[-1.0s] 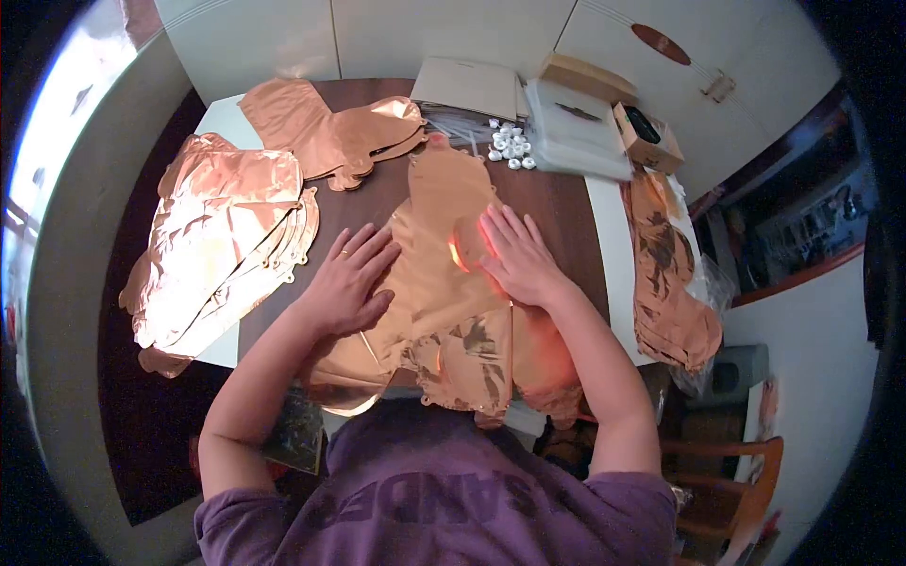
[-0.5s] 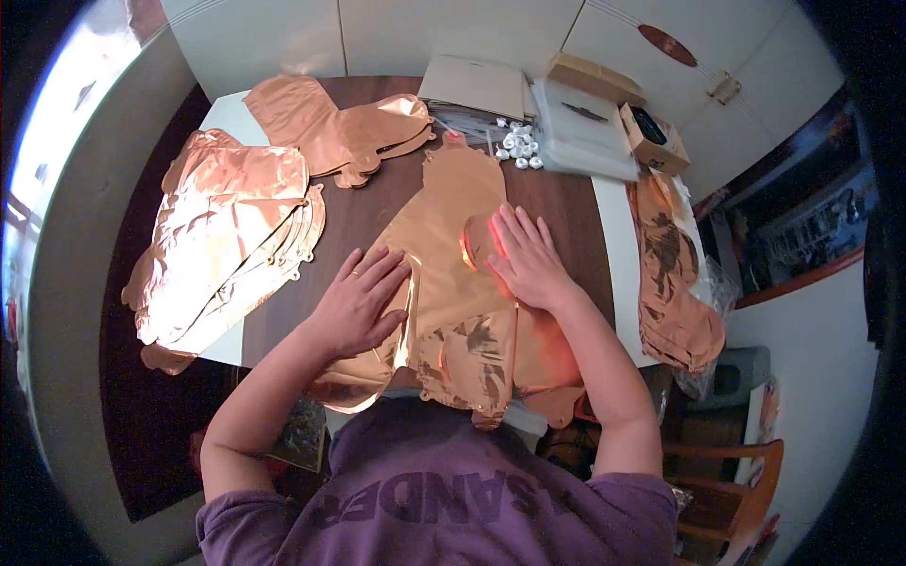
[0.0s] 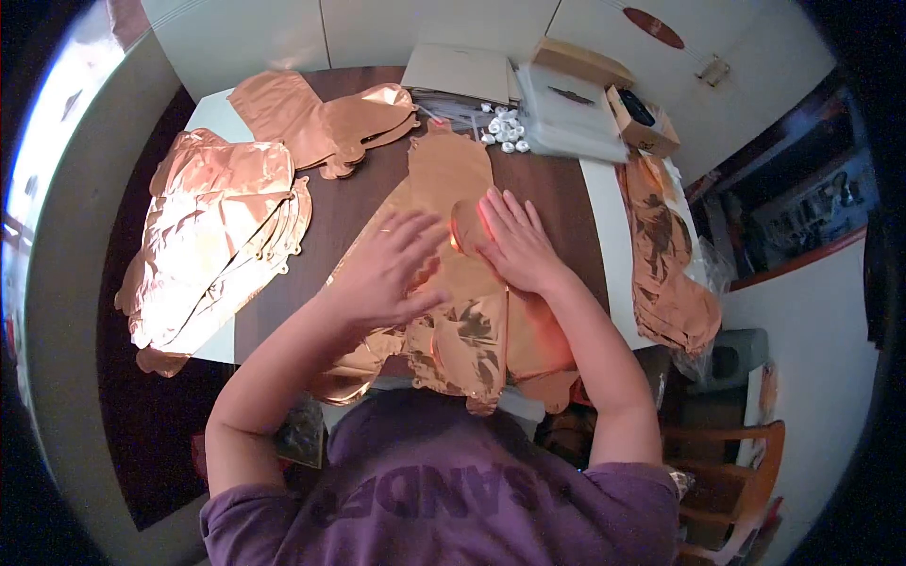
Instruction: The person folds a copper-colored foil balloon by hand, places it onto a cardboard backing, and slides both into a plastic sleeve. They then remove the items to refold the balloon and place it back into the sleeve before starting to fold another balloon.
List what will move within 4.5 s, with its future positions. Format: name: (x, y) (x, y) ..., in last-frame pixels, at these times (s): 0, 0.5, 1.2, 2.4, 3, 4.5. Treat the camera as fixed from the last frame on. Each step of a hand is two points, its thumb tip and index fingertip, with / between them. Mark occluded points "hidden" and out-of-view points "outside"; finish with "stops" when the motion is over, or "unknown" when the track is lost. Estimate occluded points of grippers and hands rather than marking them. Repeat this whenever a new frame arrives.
copper foil balloon: (453, 276) (468, 279) (446, 278) (441, 287) (440, 284) (427, 294)
left hand: (444, 292)/(445, 228) (460, 312)/(470, 247) (445, 303)/(466, 245) (457, 268)/(467, 223) (479, 244)/(490, 218) (465, 259)/(478, 223)
right hand: (480, 245)/(487, 201) (564, 334)/(587, 332) (482, 268)/(493, 231) unknown

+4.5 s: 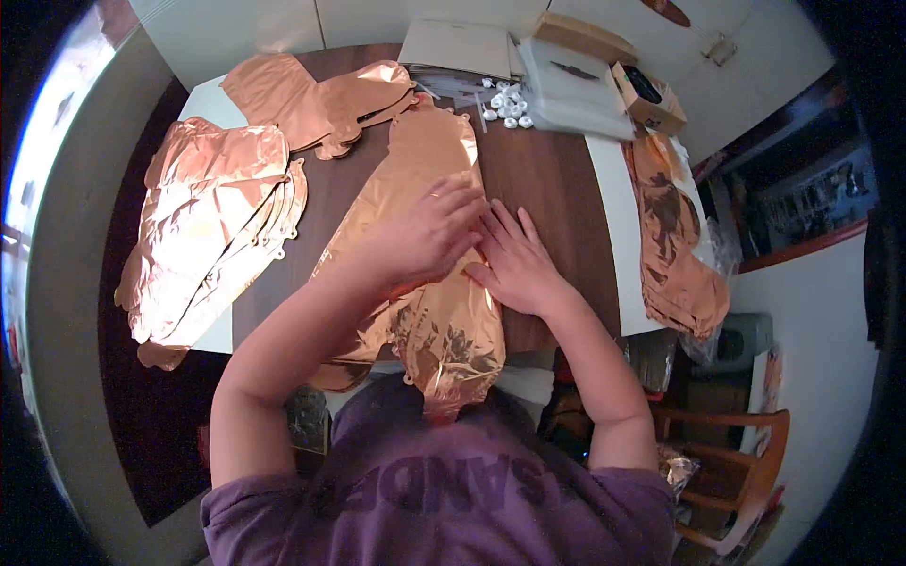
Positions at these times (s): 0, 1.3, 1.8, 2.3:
copper foil balloon: (429, 276) (422, 255) (443, 254) (448, 251)
left hand: (467, 239)/(480, 200) (387, 266)/(383, 219) (420, 249)/(414, 204) (430, 259)/(420, 212)
right hand: (467, 268)/(476, 217) (475, 298)/(476, 252) (503, 294)/(502, 257) (468, 135)/(486, 125)

